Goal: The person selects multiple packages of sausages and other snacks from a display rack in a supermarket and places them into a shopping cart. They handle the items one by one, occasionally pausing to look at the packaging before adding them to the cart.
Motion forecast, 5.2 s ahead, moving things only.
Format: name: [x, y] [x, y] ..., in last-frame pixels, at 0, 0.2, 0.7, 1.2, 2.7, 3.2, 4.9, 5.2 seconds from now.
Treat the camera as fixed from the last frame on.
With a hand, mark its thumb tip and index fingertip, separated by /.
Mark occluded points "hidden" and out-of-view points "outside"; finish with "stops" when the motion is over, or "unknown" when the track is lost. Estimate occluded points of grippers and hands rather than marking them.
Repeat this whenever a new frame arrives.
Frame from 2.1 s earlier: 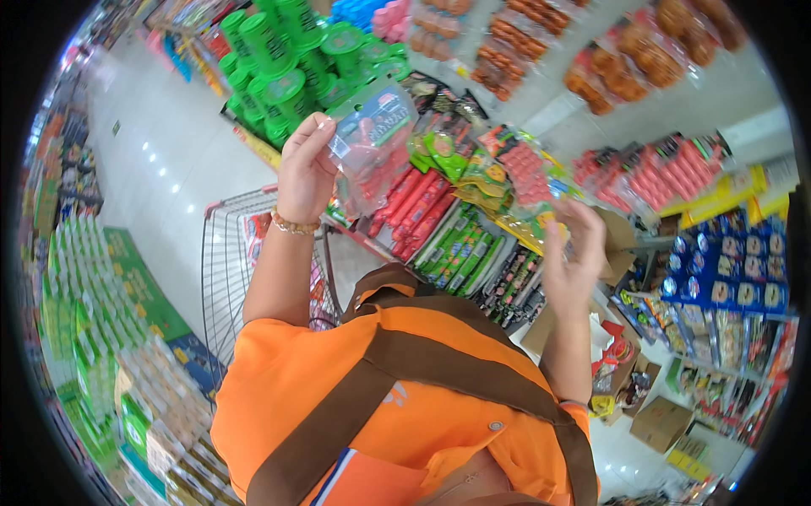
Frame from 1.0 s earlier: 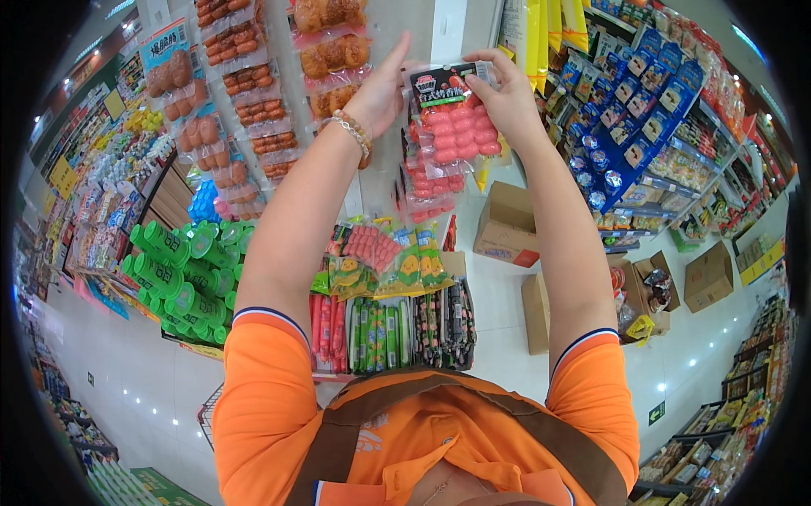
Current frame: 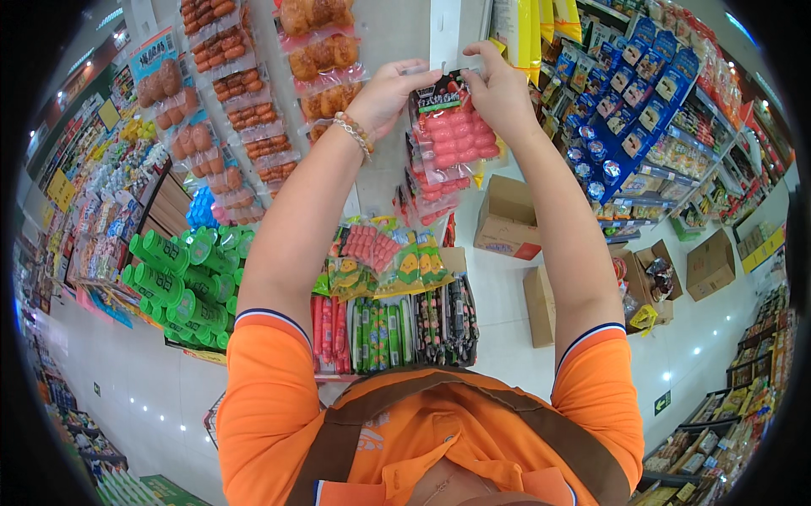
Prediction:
pink sausage pack with black label: [452, 121] [442, 125] [433, 131] stops
pink sausage pack with black label: hidden hidden [278, 345] [288, 347] [378, 349] [382, 330] [451, 75] [430, 83]
left hand: [440, 71]/[444, 70] [426, 87]/[417, 67] [244, 302]/[233, 296] [283, 356]/[266, 362] [352, 353]/[367, 355] [358, 321]/[377, 326] [439, 21]/[451, 21] [402, 65]/[395, 44]
right hand: [466, 73]/[468, 55] [474, 87]/[485, 63] [508, 192]/[527, 164] [452, 255]/[458, 227] [385, 344]/[362, 344] [396, 332]/[384, 319] [485, 45]/[462, 22] [477, 67]/[485, 32]

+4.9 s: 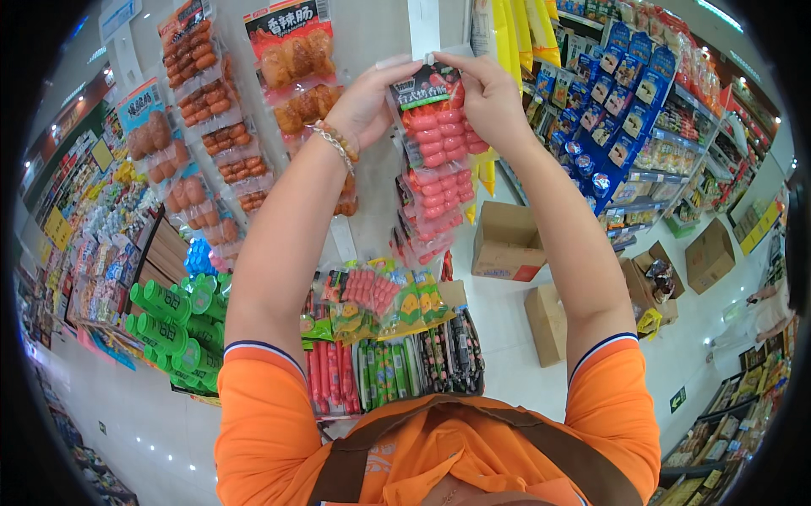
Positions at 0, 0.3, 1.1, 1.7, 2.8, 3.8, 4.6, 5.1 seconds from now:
pink sausage pack with black label: [435, 116] [415, 128] [415, 128] hidden hidden hidden hidden hidden
pink sausage pack with black label: hidden hidden hidden hidden [281, 462] [307, 439] [318, 439] [316, 440]
left hand: [419, 62]/[431, 59] [386, 112]/[378, 90] outside [316, 491]/[308, 490] [286, 475]/[288, 476] [337, 465]/[341, 469] [315, 458]/[315, 463] [310, 482]/[308, 486]
right hand: [466, 81]/[441, 60] [460, 106]/[465, 69] [344, 399]/[317, 384] [325, 440]/[307, 436] [291, 463]/[273, 443] [303, 438]/[289, 420] [315, 439]/[302, 420] [312, 439]/[302, 421]

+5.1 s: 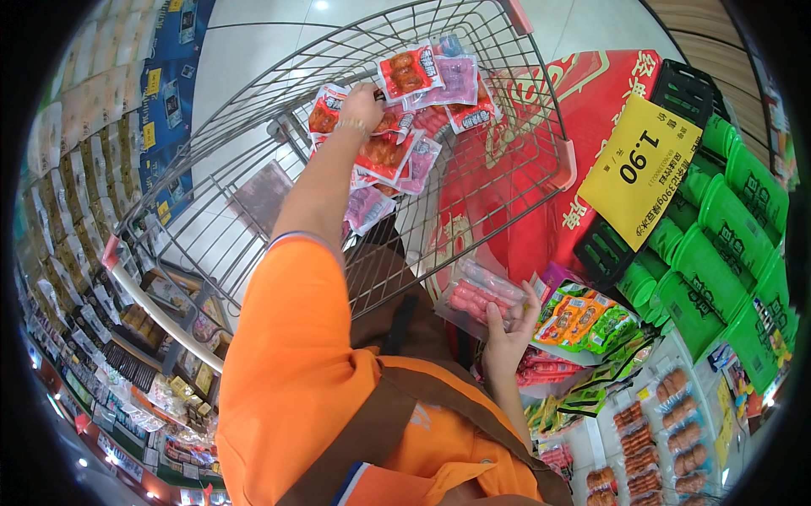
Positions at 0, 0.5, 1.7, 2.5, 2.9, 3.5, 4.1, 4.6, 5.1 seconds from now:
pink sausage pack with black label: [483, 297] [480, 300] [492, 298] [537, 331] [519, 331] [521, 332] [513, 328] [511, 325] [511, 341]
pink sausage pack with black label: hidden hidden [478, 232] [511, 319] [492, 314] [493, 317] [483, 313] [480, 309] [486, 322]
red snack packet: hidden hidden hidden hidden hidden hidden [419, 160] [422, 136] [393, 175]
purple snack packet: hidden hidden [353, 214] [366, 210] [419, 142] [445, 116] stops
left hand: [384, 105]/[375, 91] [427, 124]/[392, 102] [441, 284]/[435, 245] [374, 178]/[351, 166] [424, 179]/[423, 164] [347, 203]/[336, 182] [435, 189]/[434, 169] [440, 183]/[433, 156] [435, 171]/[450, 159]
right hand: [489, 306]/[521, 283] [486, 308]/[518, 287] [498, 321]/[511, 284] [538, 345]/[530, 318] [524, 338]/[517, 310] [524, 343]/[519, 304] [521, 338]/[516, 305] [520, 328]/[511, 321] [515, 354]/[513, 320]

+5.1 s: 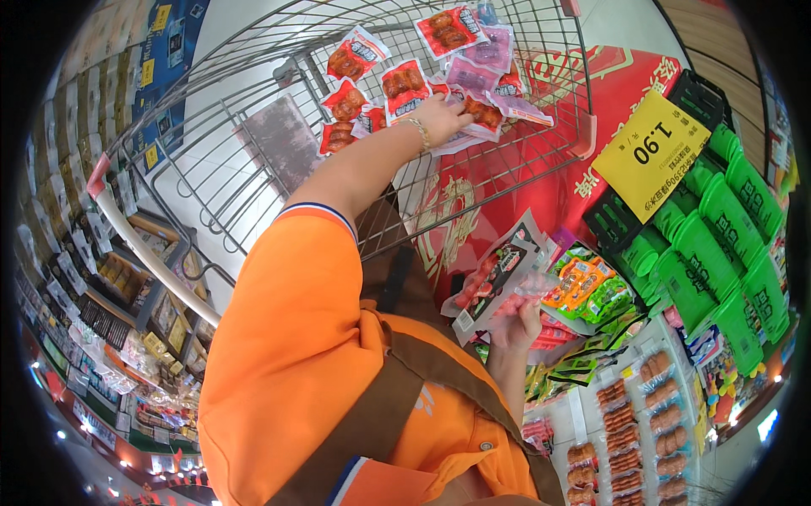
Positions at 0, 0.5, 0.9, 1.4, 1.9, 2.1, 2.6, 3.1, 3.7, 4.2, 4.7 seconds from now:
pink sausage pack with black label: [520, 297] [524, 303] [530, 299] [539, 296] [536, 299] [533, 304] [519, 306] [508, 325] [484, 388] [498, 355] [491, 401]
pink sausage pack with black label: [497, 276] [500, 283] [506, 278] [510, 278] [502, 282] [502, 284] [492, 284] [485, 299] [469, 385] hidden hidden
pink sausage pack with black label: [487, 15] [487, 15] [487, 15] [487, 15] [487, 15] [487, 15] [487, 21] [455, 36] [580, 374] [562, 459] outside
red snack packet: [450, 30] [450, 30] [450, 30] [450, 30] [437, 28] [395, 36] [409, 37] hidden hidden hidden hidden
left hand: [450, 128]/[466, 119] [334, 165]/[333, 165] [485, 115]/[491, 108] [353, 139]/[364, 127] [484, 75]/[491, 58] [430, 84]/[431, 70] [475, 27]/[457, 27] [437, 28]/[431, 36] [564, 332]/[564, 306] [566, 421]/[565, 410] [510, 480]/[511, 477]
right hand: [524, 310]/[523, 276] [528, 310]/[521, 277] [532, 313]/[524, 282] [540, 310]/[532, 277] [532, 313]/[528, 283] [531, 313]/[524, 286] [514, 322]/[516, 287] [500, 342]/[504, 304] [485, 392]/[485, 380] [490, 358]/[498, 353] [496, 471]/[512, 476]

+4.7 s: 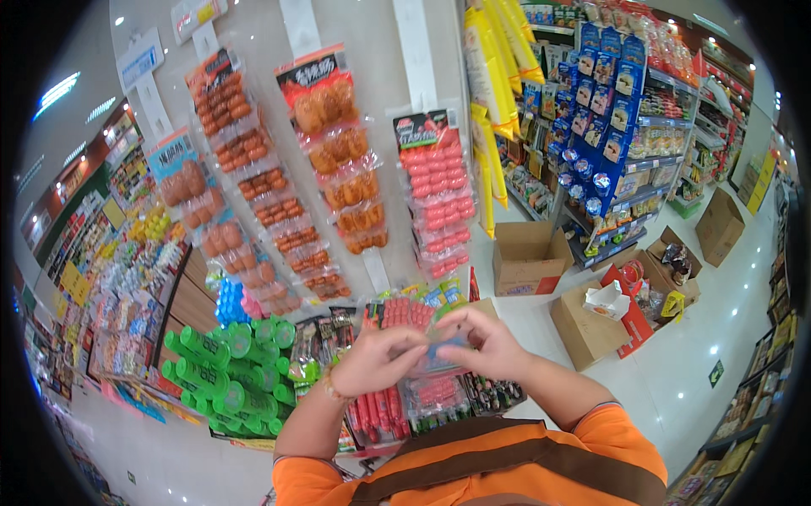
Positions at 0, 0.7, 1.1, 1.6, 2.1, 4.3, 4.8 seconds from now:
pink sausage pack with black label: [435, 392] [435, 392] [435, 392] [435, 392] [435, 392] [434, 389] [439, 347]
pink sausage pack with black label: [440, 347] [480, 159] [489, 134] [484, 168] [478, 156] hidden [430, 151]
left hand: [422, 350]/[422, 349] [397, 82]/[397, 88] [416, 114]/[401, 97] [438, 151]/[450, 141] [399, 73]/[394, 79] [421, 98]/[416, 92] [399, 131]/[394, 114]
right hand: [445, 357]/[438, 315] [477, 127]/[468, 113] [491, 104]/[485, 91] [495, 132]/[493, 106] [470, 112]/[466, 116] [451, 392]/[446, 384] [466, 346]/[456, 337]

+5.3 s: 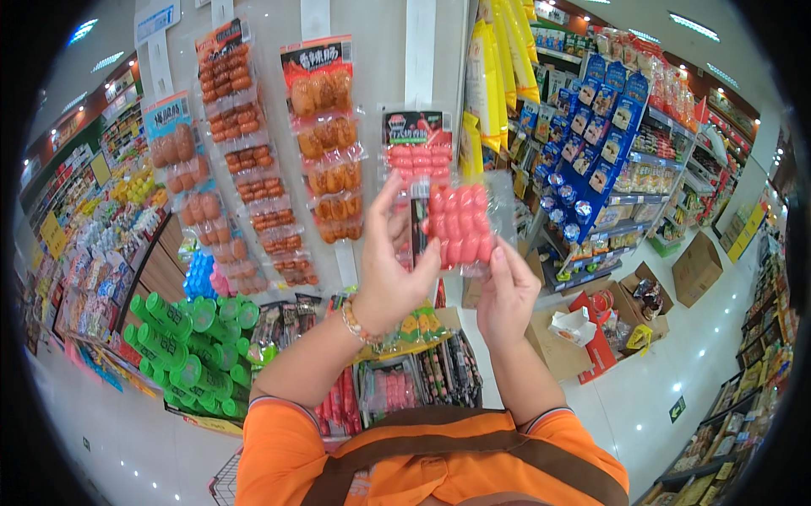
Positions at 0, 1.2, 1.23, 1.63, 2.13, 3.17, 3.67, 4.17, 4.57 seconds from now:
pink sausage pack with black label: [459, 225] [469, 138] [468, 130] [439, 90] [442, 93] hidden hidden hidden [436, 112]
pink sausage pack with black label: [390, 390] [390, 390] [390, 390] [390, 390] [390, 390] [390, 390] [391, 400] [428, 347] [475, 272]
left hand: [438, 239]/[407, 185] [410, 56]/[396, 53] [411, 50]/[402, 52] [398, 27]/[433, 57] [421, 46]/[434, 53] unknown
right hand: [500, 253]/[489, 231] [490, 101]/[485, 91] [483, 92]/[479, 82] [446, 48]/[446, 49] [443, 47]/[458, 48] [405, 286]/[399, 280] [387, 388]/[381, 386] [445, 328]/[445, 329] [498, 239]/[492, 231]

